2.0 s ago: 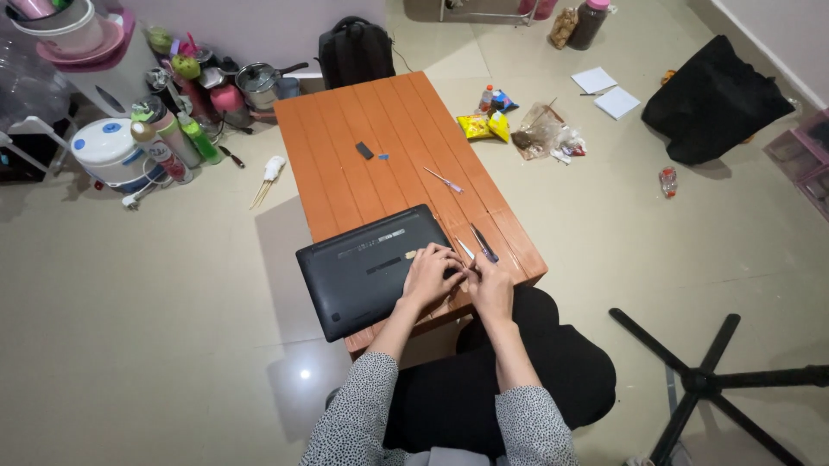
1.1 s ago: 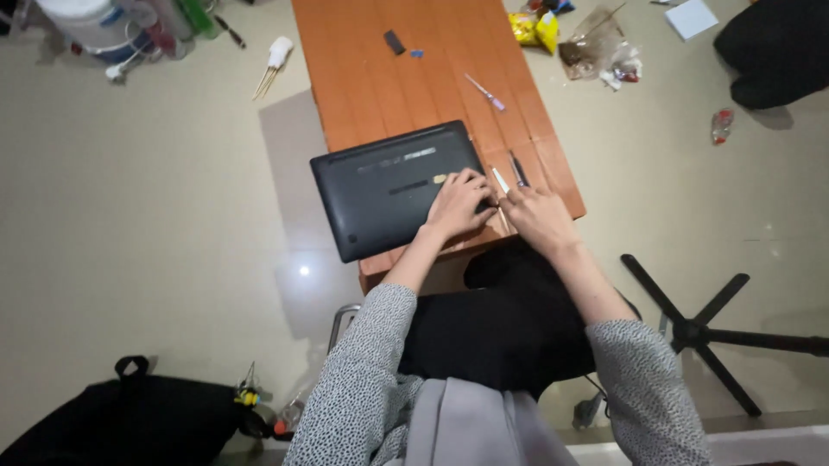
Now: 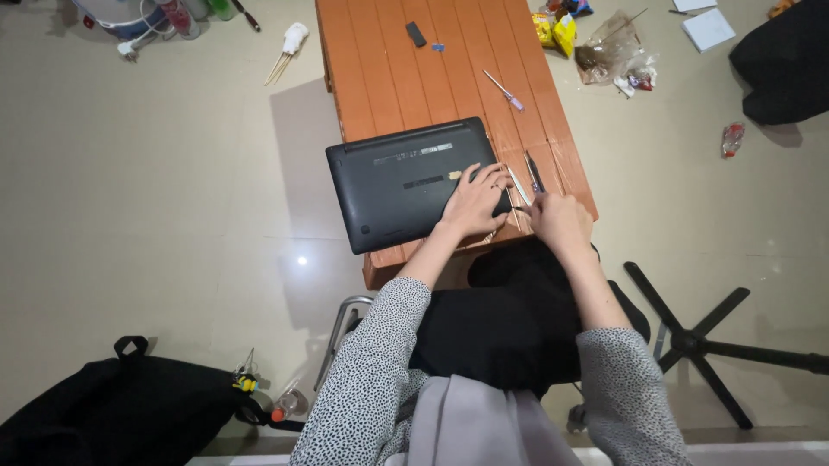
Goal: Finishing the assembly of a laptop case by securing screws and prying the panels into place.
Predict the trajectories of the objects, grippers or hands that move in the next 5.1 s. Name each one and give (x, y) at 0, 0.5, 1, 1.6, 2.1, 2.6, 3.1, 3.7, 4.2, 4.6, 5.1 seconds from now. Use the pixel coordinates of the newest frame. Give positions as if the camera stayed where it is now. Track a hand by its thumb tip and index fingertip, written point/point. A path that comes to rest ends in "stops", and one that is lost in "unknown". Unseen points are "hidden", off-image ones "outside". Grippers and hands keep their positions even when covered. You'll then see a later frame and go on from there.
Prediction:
black laptop: (417, 184) (413, 197) (407, 209) (409, 211) (406, 206) (406, 205) (412, 208) (421, 191) stops
black screwdriver with yellow end: (521, 208) hidden hidden hidden hidden hidden (532, 198) (586, 153) (578, 157) (586, 157) (586, 157)
black screwdriver with blue end: (536, 175) (536, 175) (536, 175) (536, 175) (536, 175) (536, 175) (536, 175) (536, 175) (536, 175) (533, 163) (553, 159)
left hand: (506, 217)/(507, 186) (501, 225)/(506, 187) (496, 234)/(503, 192) (497, 239)/(505, 189) (503, 218)/(499, 180) (501, 221)/(500, 179) (508, 223)/(503, 188) (516, 221)/(509, 206) (511, 206)/(508, 202) stops
right hand: (534, 208)/(537, 214) (518, 209)/(514, 211) (515, 217)/(513, 213) (508, 223)/(519, 212) (520, 211)/(518, 208) (517, 219)/(518, 216) (535, 190)/(526, 189) (551, 188)/(557, 170) (539, 180)/(545, 180) (538, 180)/(544, 177) (568, 162)/(569, 155)

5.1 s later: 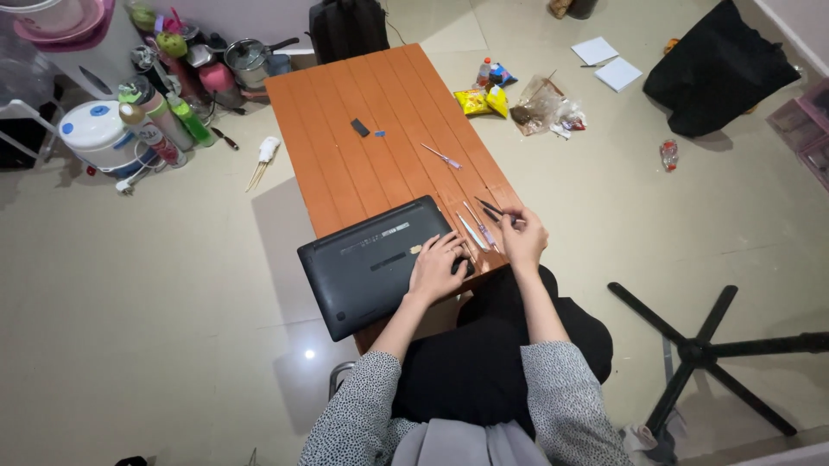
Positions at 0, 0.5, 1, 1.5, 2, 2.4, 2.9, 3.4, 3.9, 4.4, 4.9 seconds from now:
black screwdriver with blue end: (496, 217) (487, 241) (488, 253) (487, 252) (486, 255) (486, 254) (481, 257) (474, 260) (476, 256) (478, 256) hidden
left hand: (466, 265)/(465, 259) (457, 256)/(453, 228) (442, 257)/(448, 227) (443, 256)/(449, 229) (443, 256)/(450, 229) (443, 256)/(450, 230) (447, 257)/(461, 247) (466, 268)/(467, 261) stops
right hand: (505, 220)/(504, 213) (501, 229)/(503, 230) (498, 242)/(500, 244) (496, 244)/(498, 245) (496, 245)/(497, 246) (496, 245)/(498, 246) (486, 252)/(487, 251) (482, 259)/(476, 258) (488, 258)/(476, 255) (485, 261)/(481, 258) (476, 260)/(475, 255)

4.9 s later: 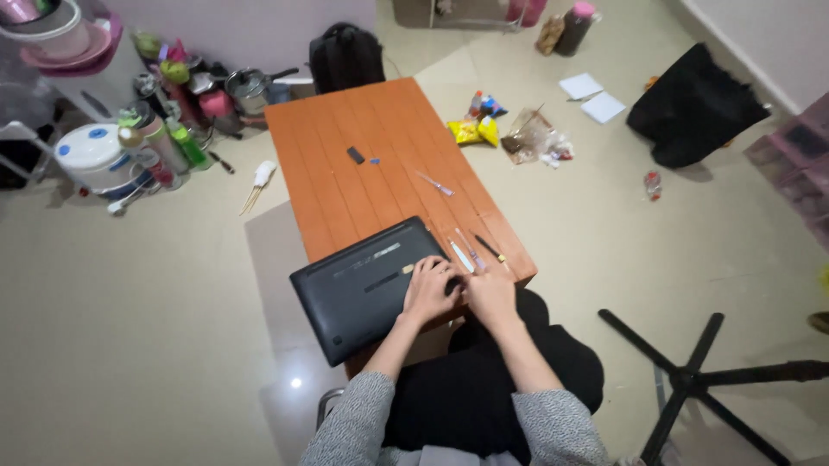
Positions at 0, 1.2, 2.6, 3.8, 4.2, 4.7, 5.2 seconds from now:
left hand: (460, 288)/(461, 279) (447, 283)/(456, 267) (440, 278)/(437, 256) (443, 285)/(440, 263) stops
right hand: (469, 284)/(468, 279) (472, 277)/(469, 273) (470, 294)/(466, 285) (459, 293)/(462, 293) (464, 293)/(466, 290) (466, 299)/(467, 292) (463, 292)/(471, 304)

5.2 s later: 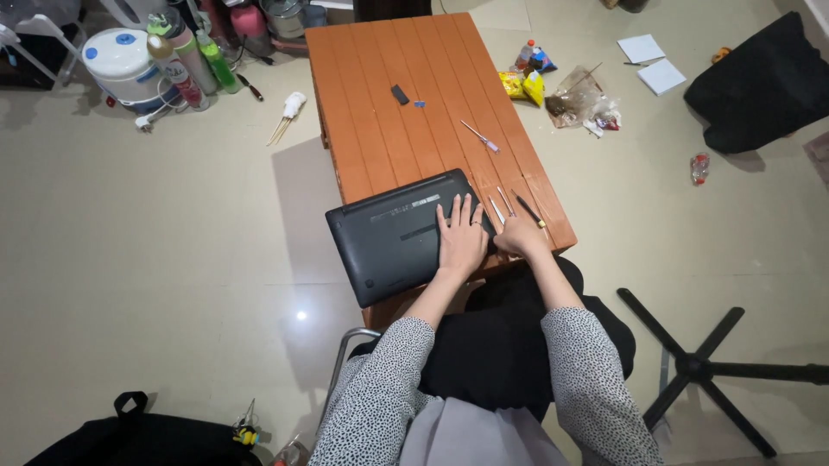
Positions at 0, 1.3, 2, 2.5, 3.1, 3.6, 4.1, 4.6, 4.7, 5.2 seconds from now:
black screwdriver with blue end: hidden hidden (543, 243) (517, 260) (511, 253) (487, 227) stops
left hand: (481, 231)/(480, 206) (478, 233)/(476, 208) (477, 228)/(478, 208) (495, 228)/(499, 224) (486, 221)/(487, 225) (481, 214)/(479, 219) (486, 219)/(482, 223) stops
right hand: (497, 241)/(503, 254) (496, 243)/(506, 241) (545, 213)/(536, 218) (498, 229)/(498, 233) (507, 238)/(499, 219) (489, 228)/(486, 221) stops

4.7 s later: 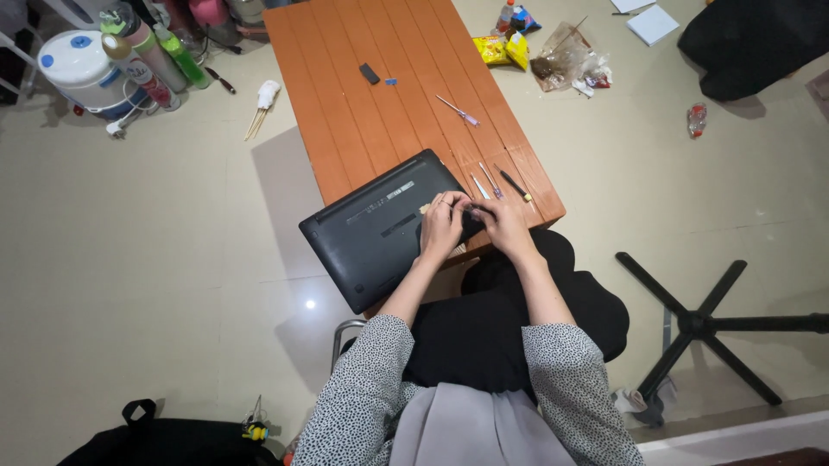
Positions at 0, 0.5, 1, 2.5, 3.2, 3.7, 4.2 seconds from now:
black screwdriver with blue end: (474, 211) (474, 211) (473, 212) (491, 213) (473, 201) (469, 189) (464, 192)
left hand: (467, 201)/(466, 205) (469, 202)/(467, 206) (469, 203)/(467, 207) (472, 209)/(468, 212) (466, 196)/(464, 199) (437, 188)/(443, 192) (433, 187)/(439, 192)
right hand: (474, 213)/(469, 203) (475, 214)/(469, 206) (474, 214)/(469, 206) (480, 214)/(474, 210) (473, 209)/(470, 203) (494, 192)/(493, 182) (472, 411)/(475, 419)

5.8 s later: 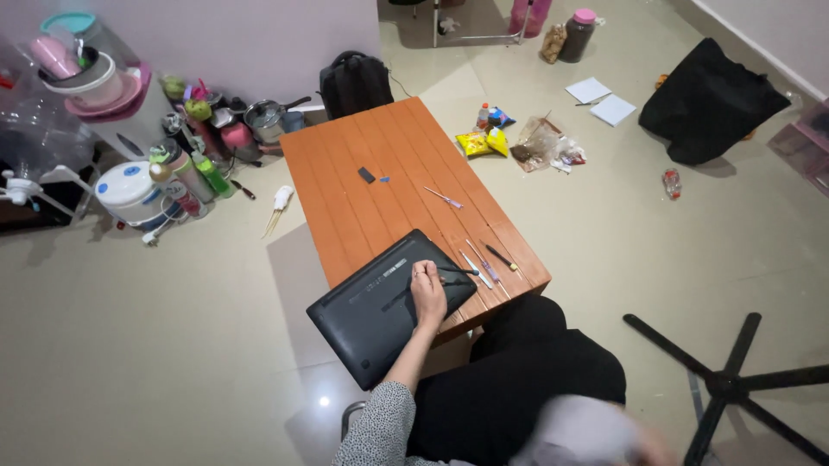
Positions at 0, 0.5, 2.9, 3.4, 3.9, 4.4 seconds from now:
black screwdriver with blue end: (457, 269) (463, 267) (462, 256) (473, 267) (466, 268) (491, 265)
left hand: (431, 265)/(436, 269) (435, 263)/(439, 265) (438, 257)/(442, 262) (447, 259)/(450, 265) (446, 262)/(451, 266) (466, 276)/(467, 278)
right hand: (593, 442)/(573, 405) (465, 395)/(478, 357) (557, 449)/(542, 395) (489, 258)/(491, 252) (475, 276)/(474, 262) (486, 266)/(492, 258)

